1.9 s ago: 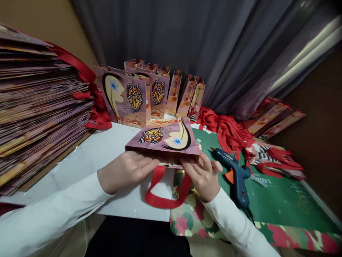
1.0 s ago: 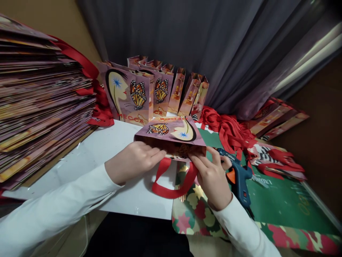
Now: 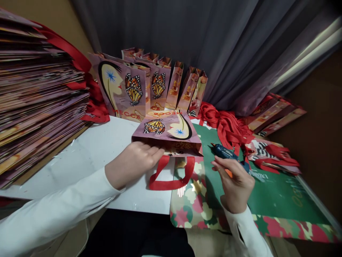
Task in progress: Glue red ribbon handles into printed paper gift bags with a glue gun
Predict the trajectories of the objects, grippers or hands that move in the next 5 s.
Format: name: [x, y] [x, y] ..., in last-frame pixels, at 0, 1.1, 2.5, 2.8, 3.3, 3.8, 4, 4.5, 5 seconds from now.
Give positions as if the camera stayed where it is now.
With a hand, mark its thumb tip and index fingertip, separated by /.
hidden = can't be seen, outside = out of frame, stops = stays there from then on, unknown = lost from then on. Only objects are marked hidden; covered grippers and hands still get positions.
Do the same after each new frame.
pink printed paper gift bag: [168, 133] [173, 126] [171, 129] [175, 134] [176, 134] [174, 131] [165, 130] [167, 132] [169, 135]
red ribbon handle: [171, 185] [167, 163] [173, 189] [175, 161] [172, 174] [170, 174] [168, 175] [165, 177] [172, 178]
left hand: [153, 152]/[160, 153] [160, 137]/[162, 140] [156, 138]/[160, 141] [157, 148]/[165, 150] [113, 148]/[124, 147] [147, 148]/[158, 145] [168, 149]/[167, 149] [162, 150]/[163, 152] [161, 153]/[162, 157]
right hand: [216, 163]/[215, 159] [164, 165]/[163, 156] [215, 164]/[207, 169] [202, 163]/[196, 152] [200, 150]/[196, 148] [194, 149]/[187, 144] [186, 153]/[178, 146] [188, 153]/[183, 150] [187, 161]/[179, 156]

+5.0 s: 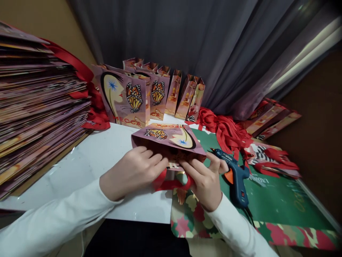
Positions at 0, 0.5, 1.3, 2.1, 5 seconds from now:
pink printed paper gift bag: [169, 141] [170, 144] [167, 145] [172, 145] [182, 154]
red ribbon handle: [172, 185] [171, 201] [169, 196] [171, 191] hidden
left hand: [162, 160]/[162, 164] [165, 160]/[171, 161] [157, 164]/[165, 166] [147, 164]/[159, 167] unknown
right hand: [187, 167]/[179, 162] [193, 165]/[186, 166] [197, 168]/[190, 169] [202, 170]/[193, 166] [251, 109]/[233, 118]

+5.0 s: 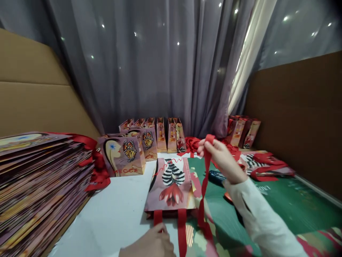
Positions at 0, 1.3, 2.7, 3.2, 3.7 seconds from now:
pink printed paper gift bag: [171, 186] [171, 166] hidden [174, 157] hidden
red ribbon handle: hidden [172, 161] [170, 151] stops
red ribbon handle: [205, 182] [201, 199] [197, 186] stops
right hand: [203, 139]/[200, 146] [177, 160]/[174, 160] [172, 177]/[174, 185] [173, 177]/[175, 183] [174, 176]/[175, 181]

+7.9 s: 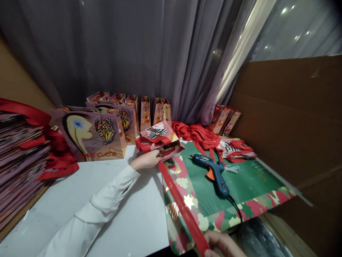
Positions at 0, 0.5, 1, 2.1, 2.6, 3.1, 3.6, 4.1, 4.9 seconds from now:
red ribbon handle: [182, 204] [208, 192] [159, 190] [158, 196] stops
left hand: [161, 158]/[165, 153] [161, 158]/[162, 157] [159, 162]/[164, 158] [168, 163]/[167, 157] [170, 161]/[167, 159] [167, 162]/[167, 157] stops

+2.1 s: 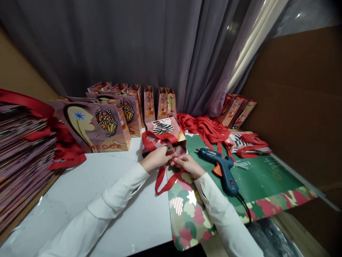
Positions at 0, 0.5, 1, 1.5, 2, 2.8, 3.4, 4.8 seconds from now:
right hand: [172, 158]/[171, 165] [175, 156]/[172, 163] [173, 157]/[174, 162] [173, 158]/[174, 162] [173, 159]/[177, 166] [173, 158]/[174, 163] [173, 157]/[175, 164] [175, 157]/[180, 158]

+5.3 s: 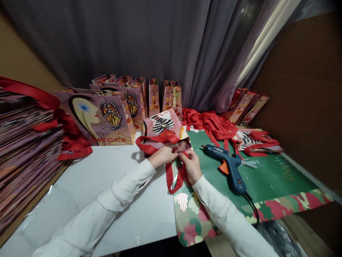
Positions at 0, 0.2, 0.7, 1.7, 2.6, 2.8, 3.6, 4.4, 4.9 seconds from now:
pink printed paper gift bag: [167, 131] [166, 130] [167, 131] [168, 136] [165, 141] [167, 142] [169, 140] stops
red ribbon handle: [144, 141] [144, 141] [144, 141] [149, 146] [164, 128] [169, 128] [167, 132] stops
red ribbon handle: [173, 190] [173, 190] [175, 192] [179, 203] [179, 203] [179, 203] [180, 192] [185, 205] [186, 207]
left hand: [177, 153]/[178, 148] [176, 154]/[178, 148] [178, 154]/[180, 152] [158, 159]/[165, 154] [153, 178]/[168, 170] [153, 178]/[168, 170] [156, 178]/[170, 169] stops
right hand: [179, 153]/[183, 155] [180, 152]/[184, 156] [177, 153]/[183, 154] [178, 147]/[173, 138] [162, 135]/[161, 131] [170, 124]/[168, 126] [166, 217]/[165, 193] [183, 186]/[183, 174] [180, 180]/[182, 168]

